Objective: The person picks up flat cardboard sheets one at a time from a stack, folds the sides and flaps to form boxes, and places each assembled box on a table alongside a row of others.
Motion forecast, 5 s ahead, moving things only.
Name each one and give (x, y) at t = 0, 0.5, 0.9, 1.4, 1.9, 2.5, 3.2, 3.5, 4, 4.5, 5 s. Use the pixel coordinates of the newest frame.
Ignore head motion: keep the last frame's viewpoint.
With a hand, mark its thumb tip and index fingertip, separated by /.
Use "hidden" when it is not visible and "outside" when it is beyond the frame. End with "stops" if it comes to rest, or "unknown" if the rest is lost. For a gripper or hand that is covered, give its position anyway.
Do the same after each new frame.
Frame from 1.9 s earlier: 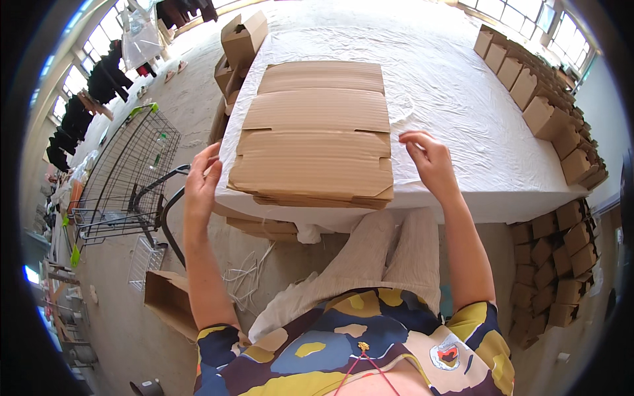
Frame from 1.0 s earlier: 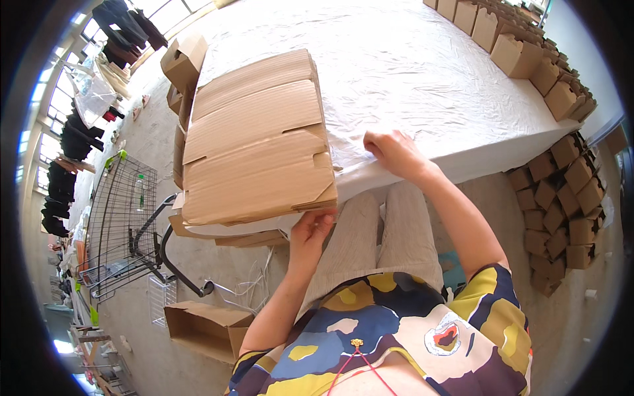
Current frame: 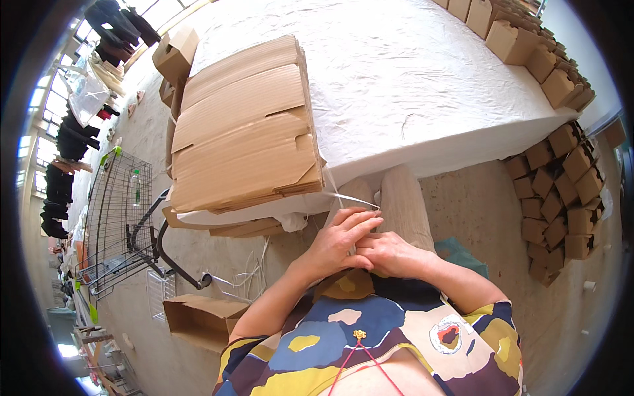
stack of flat cardboard sheets: (246, 134) (246, 134) (243, 142) (240, 144) (245, 148) (242, 136) (220, 133) (192, 142) (191, 148) stops
white packing strap: (342, 196) (329, 197) (265, 242) (242, 294) (196, 282) hidden hidden hidden hidden hidden hidden
folding cardboard box: (244, 127) (244, 127) (233, 121) (228, 121) (234, 114) (228, 115) (213, 118) (183, 130) stops
left hand: (376, 255)/(374, 221) (358, 226)/(358, 227) (277, 262)/(280, 261) (252, 325)/(252, 333) (208, 293)/(212, 298) (182, 225)/(167, 216) (178, 177)/(180, 166) (154, 189)/(159, 180) (138, 217)/(147, 205) (134, 225)/(135, 214) (139, 220)/(138, 213)
right hand: (365, 262)/(366, 257) (321, 203)/(308, 149) (315, 166)/(301, 116) (309, 159)/(301, 105) (316, 150)/(313, 100) (311, 171)/(329, 95) (261, 134)/(283, 108) (224, 142)/(248, 113) (385, 113)/(388, 107) (345, 140)/(343, 133) (391, 120)/(390, 119)

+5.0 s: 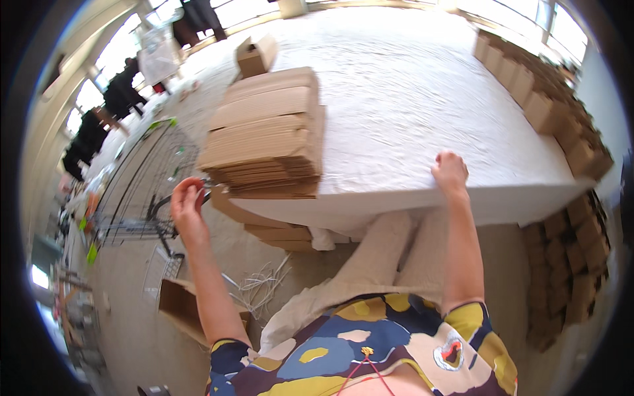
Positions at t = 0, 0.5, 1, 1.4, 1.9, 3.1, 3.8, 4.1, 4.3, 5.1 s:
folding cardboard box: (260, 117) (260, 117) (259, 121) (273, 123) (336, 120) (376, 121) (384, 120) (387, 122) (386, 120) (406, 121)
flat cardboard sheet: hidden hidden hidden (273, 126) (332, 119) (376, 116) (389, 115) (395, 116) (393, 114) (317, 106)
left hand: (188, 187)/(189, 180) (203, 139)/(199, 131) (212, 125)/(210, 125) (221, 125)/(223, 123) (283, 102)/(292, 95) (355, 86)/(374, 72) (362, 86)/(375, 73) (361, 99)/(370, 84) (372, 86)/(378, 75) (256, 111)/(265, 85)
right hand: (433, 167)/(432, 165) (360, 191)/(351, 191) (348, 176)/(341, 163) (321, 169)/(322, 139) (374, 182)/(378, 161) (370, 76)/(368, 71) (400, 107)/(381, 93) (409, 113)/(386, 93) (408, 115)/(383, 93) (440, 114)/(429, 96)

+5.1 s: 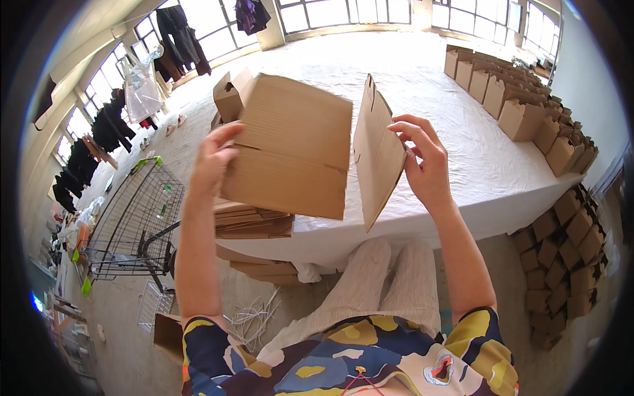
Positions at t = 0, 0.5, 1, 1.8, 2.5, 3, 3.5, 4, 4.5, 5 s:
folding cardboard box: (376, 153) (373, 152) (364, 157) (360, 154) (358, 154) (383, 156) (401, 157) (407, 173) (375, 202) (380, 192)
flat cardboard sheet: (289, 147) (226, 165) stops
left hand: (233, 153)/(242, 127) (186, 174)/(184, 157) (357, 130)/(371, 105) (342, 124)/(356, 111) (341, 123)/(354, 111) (378, 129)/(394, 117) (397, 131)/(407, 127) (370, 204)/(382, 195) (370, 255)/(378, 249) (357, 238)/(369, 209)
right hand: (406, 145)/(392, 129) (398, 147)/(384, 127) (388, 146)/(367, 124) (377, 127)/(360, 112) (378, 125)/(362, 109) (399, 134)/(399, 114) (426, 140)/(429, 133) (399, 209)/(401, 207) (387, 248)/(385, 239) (368, 223)/(369, 208)

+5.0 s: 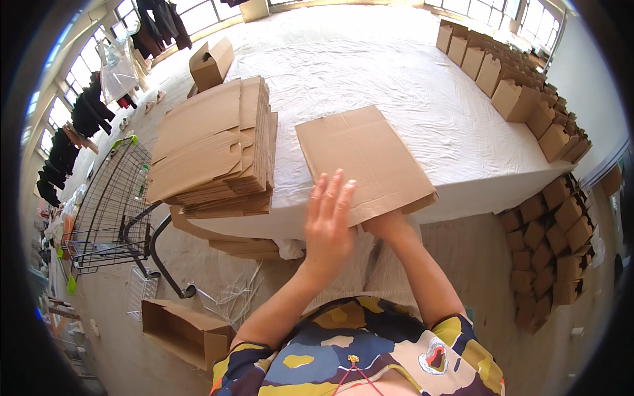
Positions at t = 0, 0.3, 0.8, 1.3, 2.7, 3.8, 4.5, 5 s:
folding cardboard box: (365, 164) (345, 134) (380, 142) (395, 144) (343, 109) (338, 106) (354, 100) (361, 110)
left hand: (340, 215)/(353, 183) (392, 196)/(408, 168) (344, 184)/(339, 156) (360, 199)/(339, 152) (322, 67)/(312, 40) (330, 91)/(341, 87) (372, 125)/(368, 99) (346, 110)/(350, 101)
right hand: (352, 198)/(352, 181) (344, 191)/(343, 172) (337, 173)/(340, 157) (353, 165)/(356, 145) (367, 119)/(363, 117) (363, 79)/(358, 82) (402, 88)/(395, 87) (366, 103)/(364, 102)

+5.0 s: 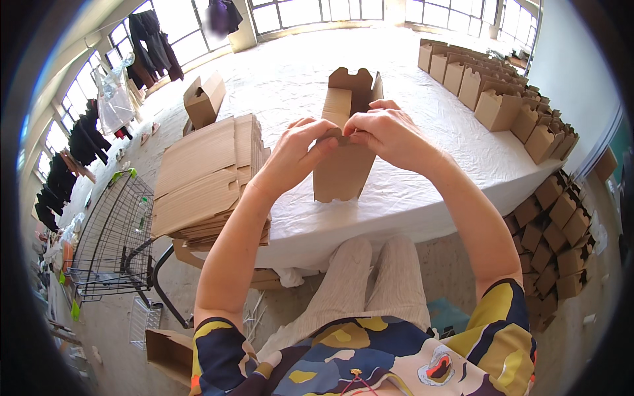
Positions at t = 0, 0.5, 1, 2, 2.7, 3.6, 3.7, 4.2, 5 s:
folding cardboard box: (347, 144) (334, 145) (334, 145) (332, 151) (344, 158) (343, 163) (343, 162) (342, 165) (330, 155)
left hand: (334, 145)/(337, 136) (314, 134)/(319, 134) (319, 132)/(327, 129) (349, 176)/(333, 172) (331, 163)/(323, 163) (309, 144)/(318, 140) (306, 144)/(316, 138) (314, 159)/(317, 156) (297, 121)/(297, 119)
right hand: (351, 137)/(349, 136) (342, 131)/(339, 127) (351, 123)/(346, 98) (380, 91)/(378, 85) (386, 103)/(369, 88) (369, 100)/(375, 112) (368, 103)/(373, 110) (377, 126)/(375, 108) (361, 143)/(372, 109)

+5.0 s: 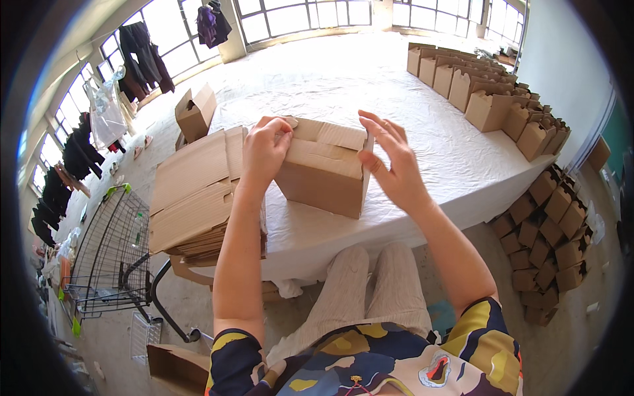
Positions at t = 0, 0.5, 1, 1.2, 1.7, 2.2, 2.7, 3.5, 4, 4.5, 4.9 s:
folding cardboard box: (323, 166) (322, 173) (326, 166) (328, 168) (333, 168) (318, 166) (335, 169) (340, 172) (339, 171) (341, 170) (343, 174)
left hand: (289, 133)/(289, 131) (318, 135)/(322, 136) (334, 158)/(339, 151) (338, 159)/(337, 142) (332, 165)/(336, 156) (291, 142)/(293, 137) (305, 137)/(304, 136) (322, 152)/(334, 142) (325, 156)/(332, 140) (322, 155)/(329, 143) (323, 157)/(326, 148)
right hand: (353, 154)/(364, 119) (344, 156)/(348, 125) (351, 136)/(347, 120) (345, 140)/(342, 121) (350, 141)/(345, 121) (334, 170)/(339, 150) (326, 175)/(339, 161) (339, 152)/(337, 151) (338, 152)/(333, 150) (336, 155)/(326, 149) (337, 154)/(325, 146)

